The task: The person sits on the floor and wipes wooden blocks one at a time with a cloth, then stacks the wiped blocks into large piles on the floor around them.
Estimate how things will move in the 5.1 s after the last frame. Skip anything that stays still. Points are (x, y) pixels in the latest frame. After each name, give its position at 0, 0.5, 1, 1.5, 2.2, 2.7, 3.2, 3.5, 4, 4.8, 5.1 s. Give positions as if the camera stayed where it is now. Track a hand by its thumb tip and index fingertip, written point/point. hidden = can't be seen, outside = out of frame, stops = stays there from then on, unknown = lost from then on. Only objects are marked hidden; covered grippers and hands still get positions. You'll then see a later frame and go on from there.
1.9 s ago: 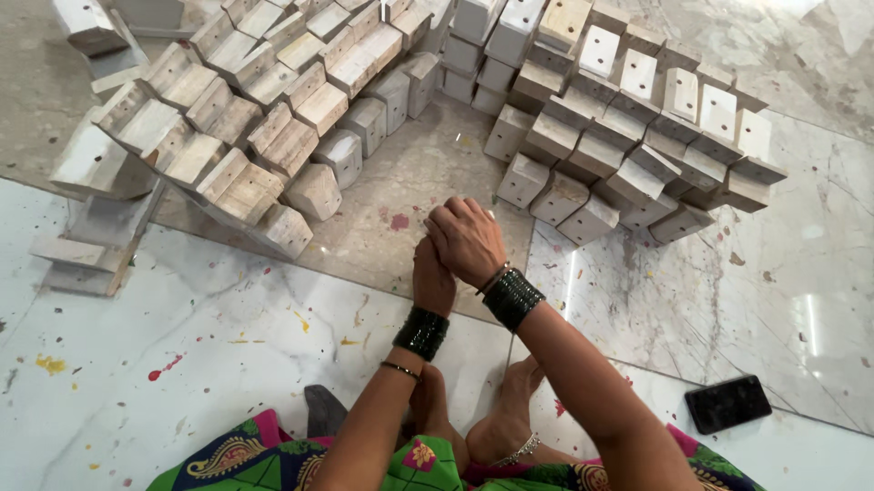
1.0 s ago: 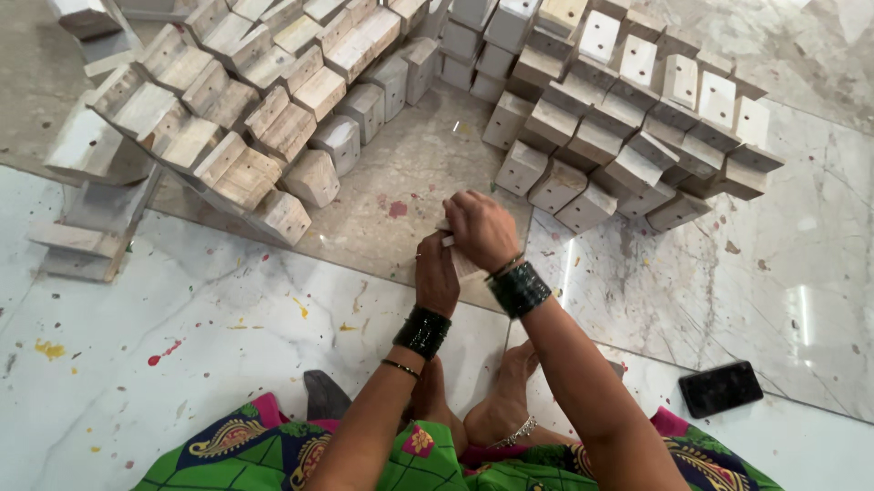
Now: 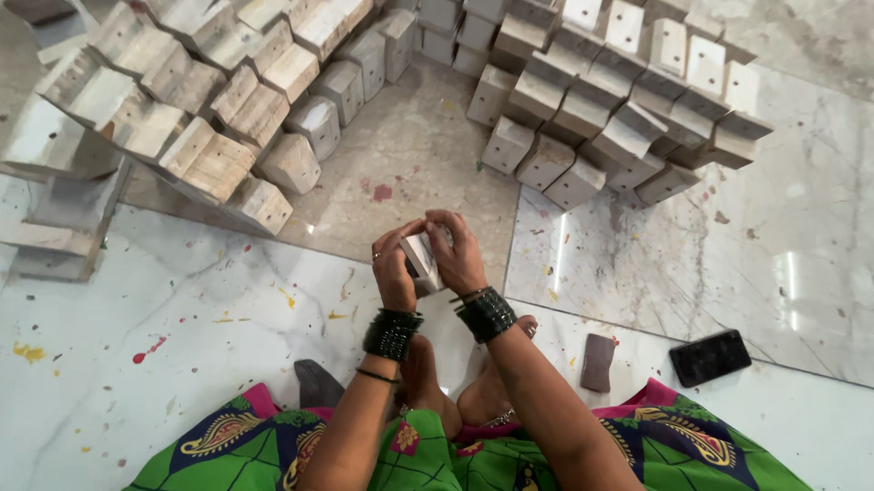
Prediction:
wooden piece with one white and one tan block: (422, 263) (405, 258) (435, 258) (443, 256) (424, 253) (442, 261) (452, 266) (470, 257) (468, 258) (461, 268) (470, 258)
crumpled grey-white cloth: (442, 239) (449, 264) (455, 287) (477, 219) (464, 233) (461, 232) (496, 262) (468, 254) (510, 249) (486, 227) (517, 218)
left hand: (401, 248)/(421, 226) (372, 236)/(404, 223) (390, 224)/(413, 219) (404, 232)/(423, 226) (374, 218)/(390, 220) (436, 253)/(416, 226) (437, 290)/(413, 215) (444, 292)/(429, 232) (446, 300)/(428, 244) (441, 297)/(424, 257) (444, 295)/(428, 254)
right hand: (430, 227)/(427, 218) (427, 223)/(418, 213) (472, 259)/(461, 241) (499, 206)/(490, 196) (471, 225)/(466, 212) (454, 236)/(444, 221) (506, 248)/(501, 243) (474, 251)/(467, 240) (516, 224)/(518, 203) (478, 225)/(483, 207) (517, 202)/(520, 194)

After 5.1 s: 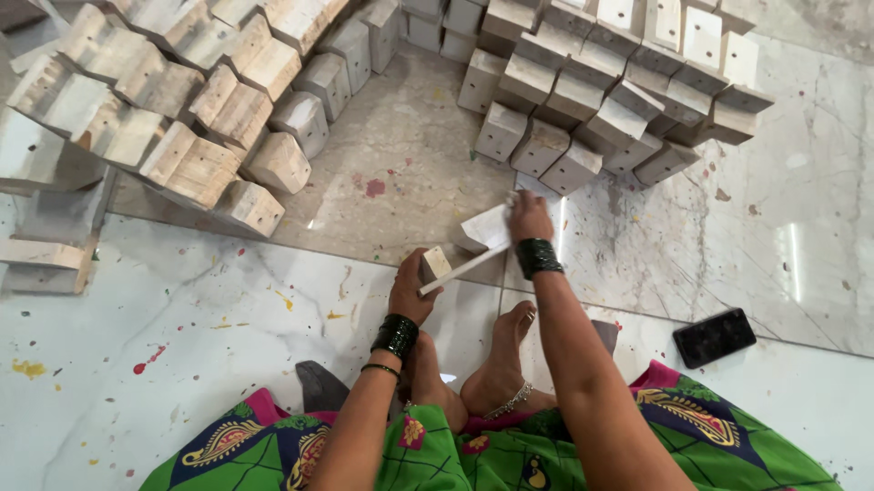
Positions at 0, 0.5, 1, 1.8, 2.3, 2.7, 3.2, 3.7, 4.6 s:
wooden piece with one white and one tan block: (468, 248) (464, 252) (472, 245) (468, 246) (471, 245) (464, 244) (459, 244) (455, 242) (446, 241)
crumpled grey-white cloth: (515, 205) (503, 215) (463, 245) (468, 240) (428, 257) (469, 247) (490, 229) (436, 259) (499, 259)
left hand: (445, 287)/(426, 246) (439, 284)/(422, 246) (442, 283)/(424, 241) (442, 283)/(422, 239) (440, 282)/(418, 238) (444, 281)/(416, 236) (443, 279)/(412, 236) (421, 251)/(405, 245) (407, 237)/(399, 239)
right hand: (514, 188)/(517, 180) (473, 234)/(494, 206) (467, 250)/(468, 231) (467, 244)/(470, 219) (432, 293)/(421, 260) (467, 256)/(465, 232) (491, 243)/(488, 214) (450, 262)/(432, 237) (506, 234)/(517, 223)

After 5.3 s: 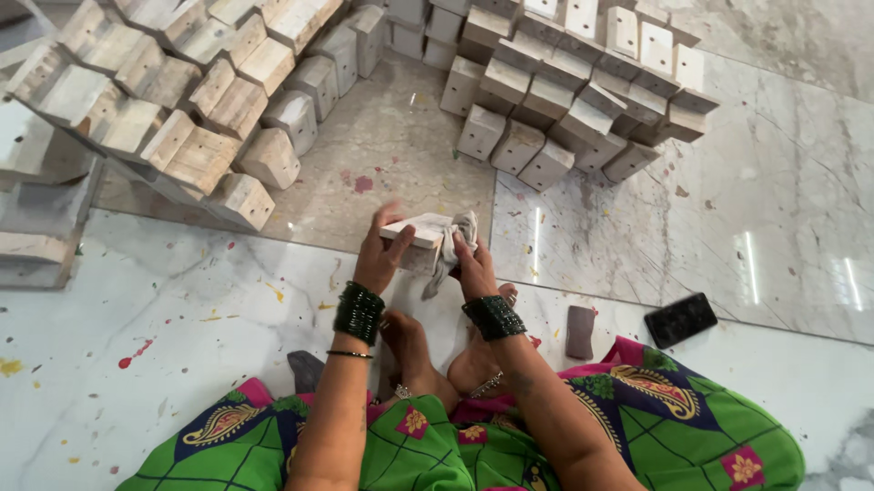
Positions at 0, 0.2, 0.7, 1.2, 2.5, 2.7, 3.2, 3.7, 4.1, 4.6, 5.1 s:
wooden piece with one white and one tan block: (421, 240) (403, 242) (401, 254) (403, 256) (397, 250) (385, 248) (401, 242) (404, 237) (409, 227) (417, 233) (420, 234)
crumpled grey-white cloth: (456, 241) (451, 229) (435, 247) (469, 241) (455, 241) (428, 232) (469, 234) (467, 225) (465, 214) (441, 219) (471, 240)
left hand: (414, 224)/(401, 200) (371, 209)/(381, 214) (369, 217)/(379, 228) (346, 217)/(364, 227) (316, 213)/(335, 220) (301, 221)/(317, 218) (320, 222)/(342, 227) (331, 216)/(358, 232) (366, 232)/(387, 253) (376, 245)/(394, 259) (372, 244)/(389, 256)
right hand: (455, 231)/(450, 221) (444, 232)/(447, 214) (442, 243)/(438, 225) (456, 240)/(465, 218) (461, 247)/(448, 223) (441, 253)/(421, 229) (465, 240)/(469, 216) (464, 234)/(467, 217) (468, 219)/(475, 196) (435, 237)/(439, 209) (464, 249)/(478, 221)

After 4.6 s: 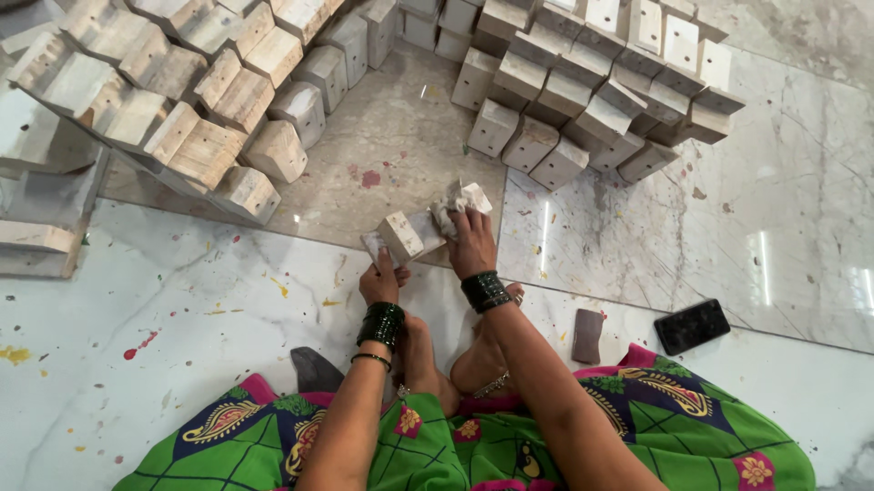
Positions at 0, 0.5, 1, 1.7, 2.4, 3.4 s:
wooden piece with one white and one tan block: (425, 228) (428, 229) (430, 227) (513, 215) (500, 205) (513, 207)
crumpled grey-white cloth: (449, 215) (479, 237) (477, 198) (492, 262) (484, 257) (495, 265)
left hand: (383, 240)/(400, 254) (379, 238)/(396, 250) (394, 235)/(399, 244) (446, 307)/(448, 299) (441, 347)/(420, 282) (541, 376)/(543, 334)
right hand: (443, 233)/(447, 205) (471, 245)/(487, 218) (455, 236)/(444, 189) (495, 239)/(531, 214) (481, 235)/(521, 204) (490, 239)/(530, 215)

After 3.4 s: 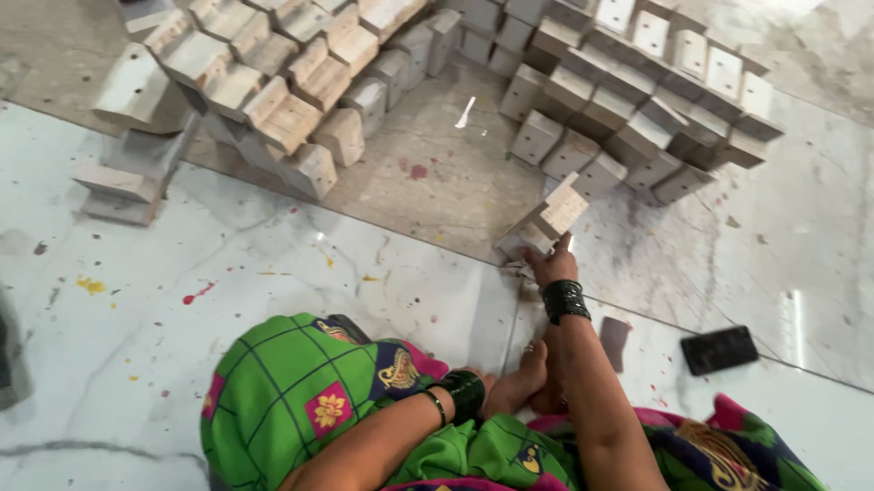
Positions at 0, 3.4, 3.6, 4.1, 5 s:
wooden piece with one white and one tan block: (545, 220) (463, 13) stops
crumpled grey-white cloth: (522, 276) (461, 127) (462, 167) (439, 292) (468, 307)
left hand: (558, 390)/(563, 349) (476, 374)/(488, 370) (483, 371)/(492, 364) (447, 316)/(448, 285) (470, 322)/(476, 302)
right hand: (520, 248)/(561, 231) (468, 108)/(511, 70) (466, 159)/(492, 138) (451, 290)/(447, 278) (523, 180)/(547, 152)

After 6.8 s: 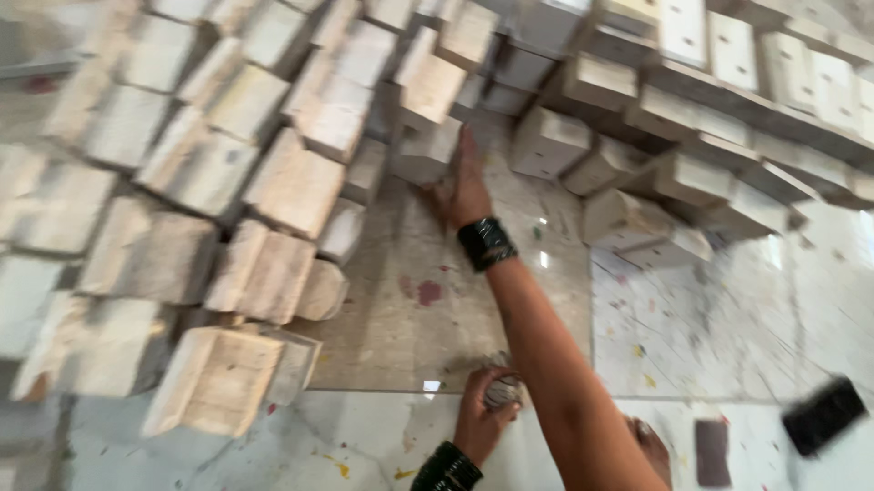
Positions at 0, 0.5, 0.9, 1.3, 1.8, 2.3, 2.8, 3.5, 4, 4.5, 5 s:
crumpled grey-white cloth: (501, 386) (502, 384) (514, 386) (522, 382) (518, 382) (513, 382) (497, 387) (511, 386) (531, 399) (536, 403) (532, 415)
wooden piece with rough brown block end: (659, 197) (656, 195) (626, 204) (488, 232) (407, 176) (404, 167) stops
whitish wooden piece with two blocks: (710, 221) (710, 221) (710, 221) (710, 221) (710, 221) (710, 221) (710, 221) (677, 227) (528, 260) (465, 252) (402, 238)
left hand: (514, 406)/(512, 373) (507, 409)/(508, 379) (522, 406)/(522, 378) (528, 403)/(531, 373) (527, 401)/(527, 373) (525, 399)/(521, 372) (500, 412)/(501, 380) (515, 412)/(517, 382) (531, 426)/(541, 398) (534, 431)/(543, 403) (532, 431)/(542, 396)
right hand: (426, 183)/(465, 122) (602, 234)/(656, 211) (581, 241)/(611, 215) (485, 277)/(491, 232) (423, 231)/(421, 176) (422, 220)/(413, 182) (562, 284)/(630, 261) (629, 262)/(659, 239) (520, 303)/(525, 270) (475, 298)/(478, 249) (415, 290)/(441, 228)

